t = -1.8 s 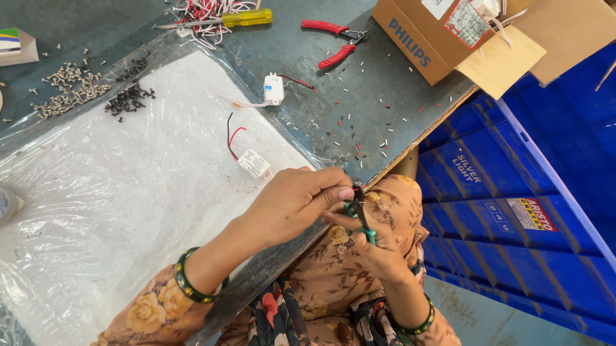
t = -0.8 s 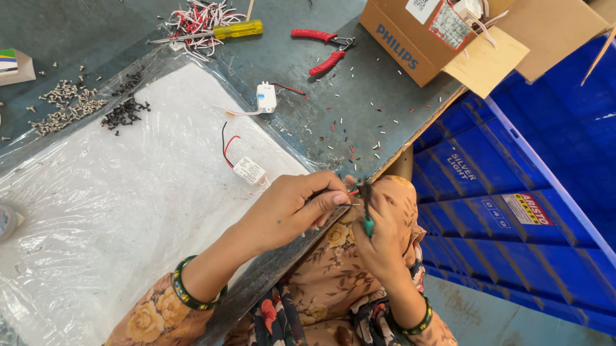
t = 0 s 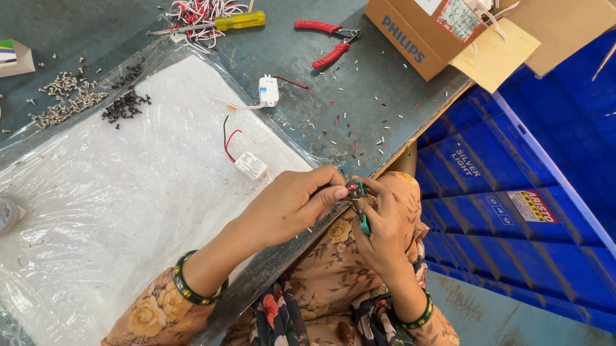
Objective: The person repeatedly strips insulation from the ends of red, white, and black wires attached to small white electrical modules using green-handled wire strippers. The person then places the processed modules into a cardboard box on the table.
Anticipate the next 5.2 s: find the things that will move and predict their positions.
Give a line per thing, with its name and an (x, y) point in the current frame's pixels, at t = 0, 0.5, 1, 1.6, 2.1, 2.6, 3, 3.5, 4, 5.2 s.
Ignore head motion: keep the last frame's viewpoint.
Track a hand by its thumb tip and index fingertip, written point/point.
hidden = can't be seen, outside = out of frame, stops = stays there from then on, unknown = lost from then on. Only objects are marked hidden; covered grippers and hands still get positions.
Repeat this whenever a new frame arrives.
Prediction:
green-handled wire strippers: (360, 204) (359, 208) (354, 214) (426, 201) (419, 195) (416, 201) (413, 207) (411, 204) (397, 217) (381, 242)
white wired module: (345, 192) (345, 195) (343, 197) (340, 213) (282, 142) (300, 136) (313, 139) (340, 145) (310, 169) (312, 165)
left hand: (345, 192)/(341, 195) (345, 194)/(338, 194) (342, 196)/(333, 199) (342, 203)/(341, 211) (265, 106)/(256, 92) (313, 150)/(305, 116) (316, 123)/(307, 107) (323, 102)/(325, 94) (334, 119)/(338, 118) (333, 114)/(328, 118)
right hand: (358, 215)/(354, 201) (343, 218)/(353, 206) (342, 229)/(350, 226) (455, 203)/(416, 185) (428, 203)/(396, 201) (414, 207)/(395, 210) (406, 213)/(390, 216) (400, 215)/(389, 216) (377, 233)/(364, 233) (357, 260)/(351, 257)

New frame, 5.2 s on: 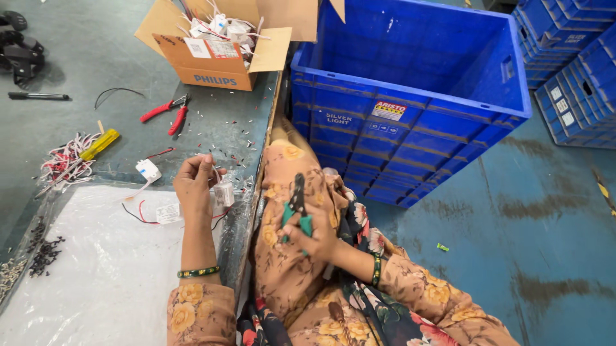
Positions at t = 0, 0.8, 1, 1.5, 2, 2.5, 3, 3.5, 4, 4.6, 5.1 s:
green-handled wire strippers: (297, 207) (294, 202) (297, 201) (295, 200) (282, 198) (273, 195) (281, 195) (284, 194) (279, 197) (281, 202) (294, 170)
white wired module: (223, 195) (235, 215) (228, 226) (224, 234) (218, 213) (219, 215) (223, 215) (224, 215) (224, 216) (211, 209) (205, 211)
left hand: (208, 153)/(210, 158) (222, 171)/(221, 174) (225, 177)/(224, 181) (229, 191)/(231, 192) (232, 195)/(235, 196) (233, 197)/(236, 197) (236, 198)/(241, 197) (235, 198)/(242, 197) (236, 198)/(243, 202) (223, 193)/(238, 206) (221, 191)/(234, 200)
right hand: (288, 230)/(288, 232) (285, 211)/(284, 217) (292, 209)/(291, 211) (290, 211)/(284, 203) (290, 208)/(274, 197) (286, 205)/(265, 189) (283, 205)/(279, 194) (292, 202)/(283, 192) (288, 206)/(276, 204) (289, 224)/(275, 219) (293, 184)/(284, 182)

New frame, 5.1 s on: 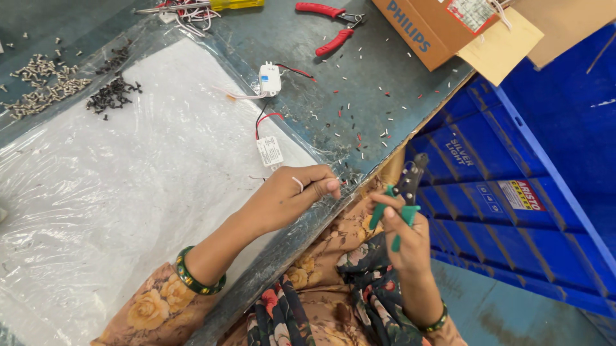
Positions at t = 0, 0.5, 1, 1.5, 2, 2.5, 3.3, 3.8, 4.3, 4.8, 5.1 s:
green-handled wire strippers: (401, 197) (385, 174) (389, 182) (384, 214) (374, 199) (368, 201) (369, 202) (371, 204) (365, 203) (360, 211) (410, 195)
white wired module: (299, 185) (312, 199) (307, 205) (318, 200) (322, 207) (321, 207) (322, 207) (324, 207) (319, 228) (309, 226) (308, 225)
left hand: (337, 183)/(335, 194) (348, 203)/(345, 204) (335, 186)/(333, 182) (336, 177)/(336, 172) (341, 185)/(342, 180) (340, 183)/(342, 183) (340, 183)/(342, 181) (342, 183)/(342, 182) (346, 193)/(340, 192) (342, 189)/(341, 189) (339, 184)/(344, 185)
right hand: (390, 211)/(378, 196) (354, 199)/(350, 194) (368, 199)/(364, 198) (358, 237)/(354, 232) (380, 218)/(370, 189) (373, 219)/(363, 186) (362, 216)/(369, 203) (367, 217)/(372, 205) (363, 218)/(365, 208) (349, 235)/(337, 213) (403, 212)/(382, 191)

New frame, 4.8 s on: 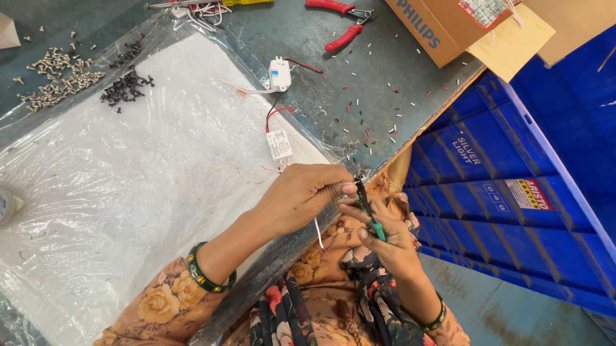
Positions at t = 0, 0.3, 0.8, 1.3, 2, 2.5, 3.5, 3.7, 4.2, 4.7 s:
green-handled wire strippers: (368, 210) (418, 194) (390, 207) (389, 210) (388, 212) (386, 225) (401, 191) (398, 191) (404, 194) (385, 212)
white wired module: (317, 223) (316, 222) (335, 203) outside hidden hidden hidden hidden hidden hidden
white wired module with blue label: (279, 75) (279, 75) (279, 75) (282, 74) (286, 74) (340, 103) (337, 246) (324, 248) (336, 237) (335, 227)
left hand: (351, 187)/(350, 187) (348, 182)/(353, 183) (356, 186)/(357, 185) outside (294, 79)/(276, 49) (337, 121)/(335, 90) (366, 219)/(363, 205) (359, 217)/(360, 212) (361, 206)/(362, 204) (358, 197)/(364, 195)
right hand: (356, 233)/(344, 211) (410, 212)/(390, 190) (386, 209)/(372, 201) (389, 210)/(375, 204) (387, 210)/(373, 205) (383, 216)/(375, 208) (371, 211)/(369, 208) (367, 212)/(367, 207) (376, 207)/(371, 202) (381, 224)/(378, 203)

